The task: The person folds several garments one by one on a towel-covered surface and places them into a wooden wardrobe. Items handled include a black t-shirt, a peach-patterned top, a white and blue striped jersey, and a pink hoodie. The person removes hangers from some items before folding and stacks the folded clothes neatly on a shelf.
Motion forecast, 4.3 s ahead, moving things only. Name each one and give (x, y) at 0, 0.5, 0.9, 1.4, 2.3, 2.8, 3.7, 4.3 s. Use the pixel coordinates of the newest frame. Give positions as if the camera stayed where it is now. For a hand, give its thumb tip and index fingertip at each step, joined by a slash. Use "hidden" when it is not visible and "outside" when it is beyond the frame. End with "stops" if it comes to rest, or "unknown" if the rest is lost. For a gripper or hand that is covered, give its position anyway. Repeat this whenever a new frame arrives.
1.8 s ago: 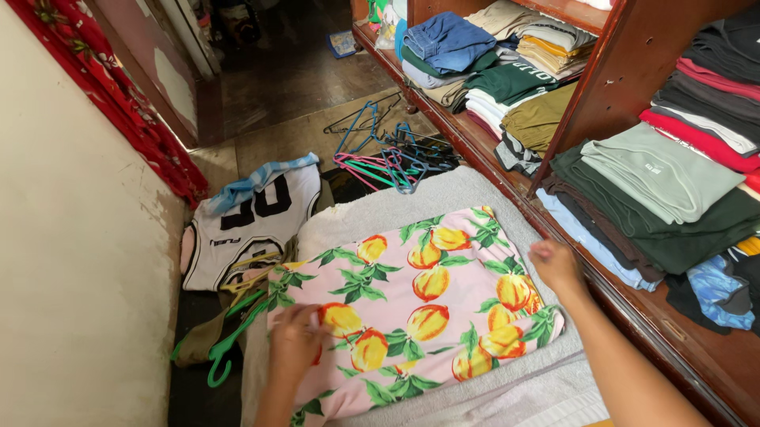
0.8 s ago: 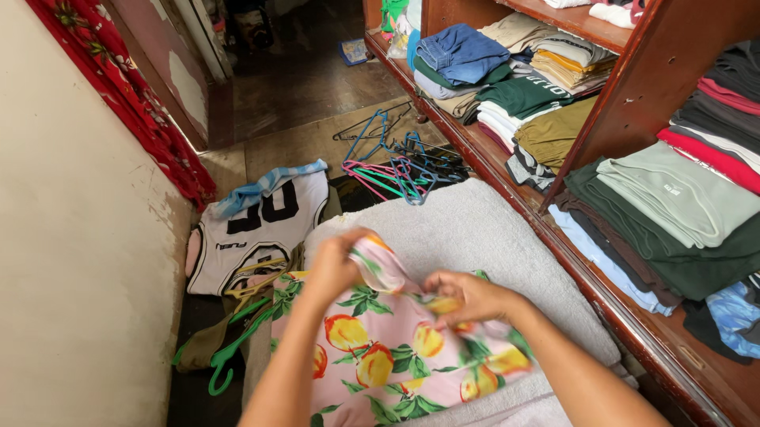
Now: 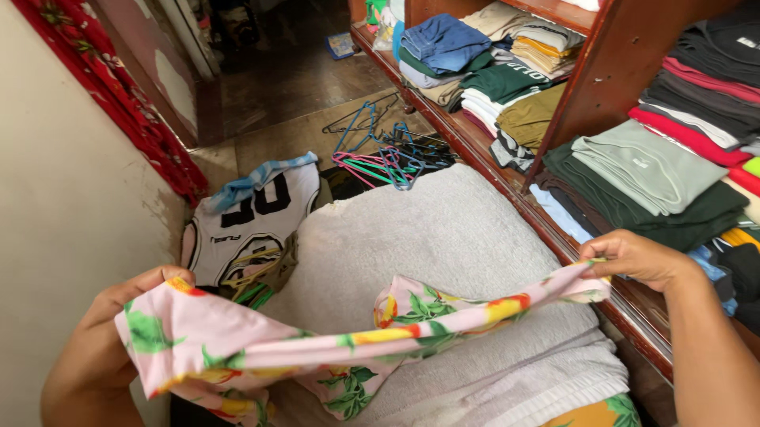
pink peach-patterned top: (356, 344) (380, 319) (368, 327) (340, 292) (376, 259) (376, 249) (393, 300) (396, 301)
left hand: (166, 302)/(185, 285) (259, 332)/(259, 344) (216, 292)/(232, 294) (138, 224)/(158, 227) (232, 323)/(222, 314) (192, 252)/(190, 249) (246, 398)/(246, 384) (263, 355)/(246, 331)
right hand: (588, 276)/(585, 274) (522, 286)/(534, 295) (569, 240)/(553, 236) (577, 164)/(562, 154) (569, 212)/(558, 210) (563, 178)/(555, 175) (582, 282)/(569, 277) (435, 281)/(434, 270)

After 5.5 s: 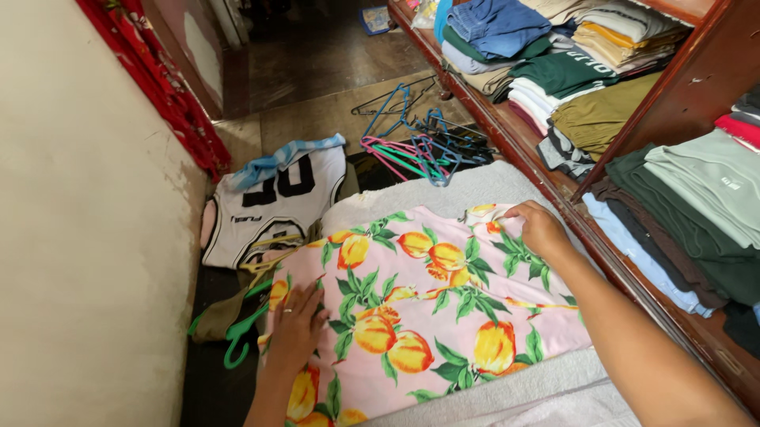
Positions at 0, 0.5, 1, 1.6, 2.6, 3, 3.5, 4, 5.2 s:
pink peach-patterned top: (422, 311) (439, 294) (433, 292) (437, 331) (440, 344) (442, 341) (444, 341) (443, 342) (460, 335)
left hand: (324, 314)/(318, 293) (327, 253)/(322, 237) (300, 244)/(290, 240) (272, 372)/(276, 353) (287, 406)/(286, 391) (293, 359)/(294, 342) (287, 359)/(280, 349) (275, 375)/(290, 372) (444, 285)/(440, 279)
right hand: (527, 223)/(507, 215) (552, 221)/(548, 211) (543, 212)/(545, 203) (587, 245)/(585, 234) (494, 342)/(490, 338) (492, 377)/(485, 369) (447, 404)/(448, 380) outside/(381, 392) (452, 343)/(441, 328)

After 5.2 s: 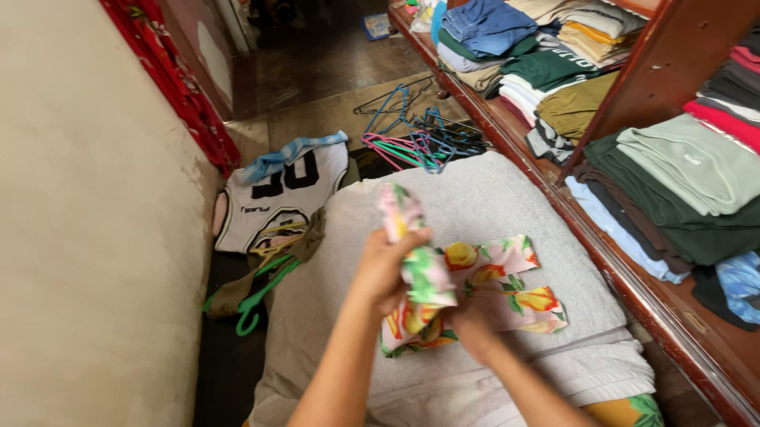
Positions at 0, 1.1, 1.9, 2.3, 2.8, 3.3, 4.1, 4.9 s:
pink peach-patterned top: (445, 291) (472, 287) (464, 295) (456, 291) (447, 302) (466, 302) (479, 292) (506, 290)
left hand: (425, 236)/(423, 234) (439, 296)/(423, 261) (394, 296)/(369, 272) (388, 291)/(378, 255) (394, 289)/(377, 244) (498, 287)/(481, 243) (446, 297)/(424, 276) (473, 289)/(475, 288)
right hand: (441, 306)/(432, 294) (466, 287)/(468, 258) (491, 275)/(493, 250) (470, 285)/(483, 252) (421, 288)/(419, 261) (497, 287)/(482, 287) (448, 362)/(462, 302) (536, 264)/(511, 276)

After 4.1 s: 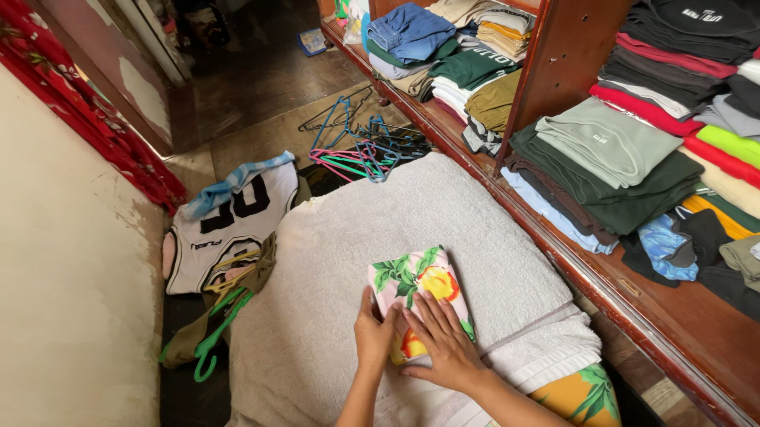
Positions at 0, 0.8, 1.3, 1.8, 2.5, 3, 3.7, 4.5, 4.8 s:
pink peach-patterned top: (419, 297) (448, 291) (493, 280) (594, 165) (597, 110) (603, 109) (616, 101) (551, 118) (551, 118)
left hand: (397, 304)/(374, 287) (420, 293)/(424, 291) (451, 289)/(459, 269) (492, 258)/(476, 228) (496, 267)/(481, 234) (498, 264)/(481, 231) (493, 268)/(476, 239) (394, 276)/(372, 246) (281, 262)/(277, 255)
right hand: (405, 369)/(408, 308) (477, 259)/(457, 273) (508, 269)/(483, 267) (623, 156)/(599, 159) (616, 134)/(608, 124) (632, 136)/(703, 103) (528, 153)/(542, 112) (378, 253)/(375, 216) (299, 272)/(292, 240)

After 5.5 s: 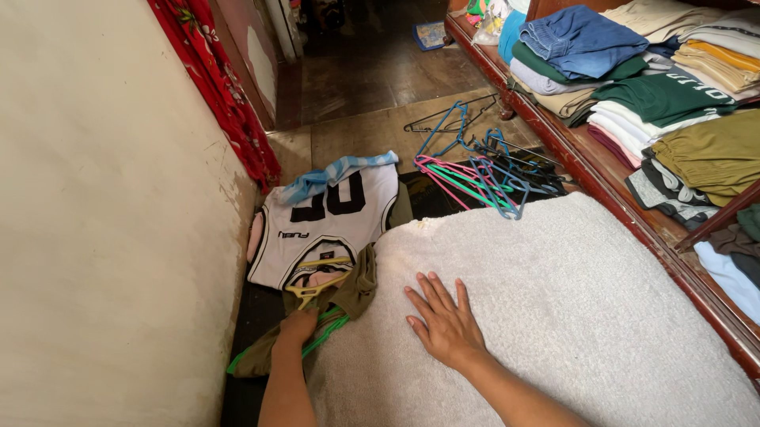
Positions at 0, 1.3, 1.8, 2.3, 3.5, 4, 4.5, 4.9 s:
white and blue striped jersey: (327, 217) (375, 248) (444, 289) (460, 321) (443, 300) (442, 319) (472, 327) (467, 347)
yellow plastic hanger: (318, 282) (490, 207) outside (713, 233) (527, 212) stops
left hand: (315, 310)/(308, 316) (588, 367)/(567, 324) (521, 393)/(539, 360) outside (513, 343)/(500, 318) (466, 403)/(425, 379) (353, 372)/(375, 344) (386, 404)/(359, 375)
right hand: (408, 320)/(407, 287) (476, 338)/(463, 306) (676, 324)/(634, 300) (674, 314)/(639, 292) (518, 265)/(511, 263) (496, 359)/(488, 347) (709, 319)/(686, 301) (612, 368)/(602, 365)

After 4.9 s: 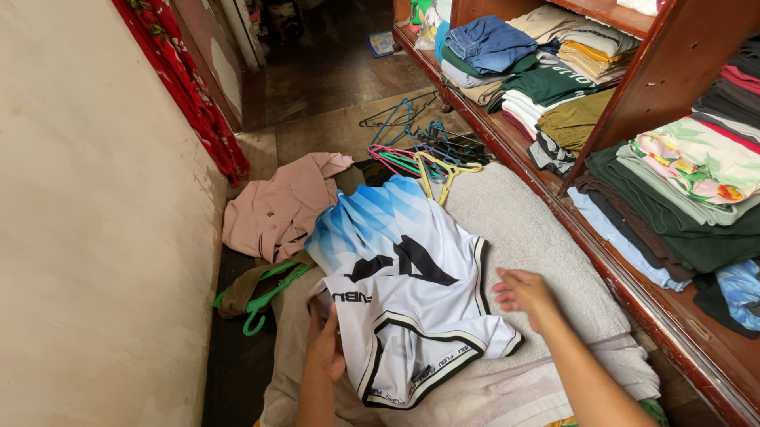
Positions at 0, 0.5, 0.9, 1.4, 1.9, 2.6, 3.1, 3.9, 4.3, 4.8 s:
white and blue striped jersey: (404, 279) (388, 277) (391, 276) (392, 278) (428, 225) (423, 287) (433, 233) (434, 227) (430, 290) (433, 296)
left hand: (335, 309)/(317, 299) (321, 321)/(310, 310) (316, 294)/(310, 297) (314, 304)/(314, 301) (230, 246)/(231, 227) (289, 336)/(289, 344) (191, 237)/(204, 232) (257, 265)/(258, 267) (290, 325)/(288, 340) (302, 312)/(294, 317)
right hand: (500, 275)/(496, 277) (483, 273)/(480, 262) (464, 263)/(465, 257) (464, 249)/(465, 244) (617, 179)/(613, 167) (557, 289)/(552, 300) (680, 163)/(658, 162) (624, 208)/(614, 211) (587, 282)/(585, 289) (557, 276)/(559, 274)

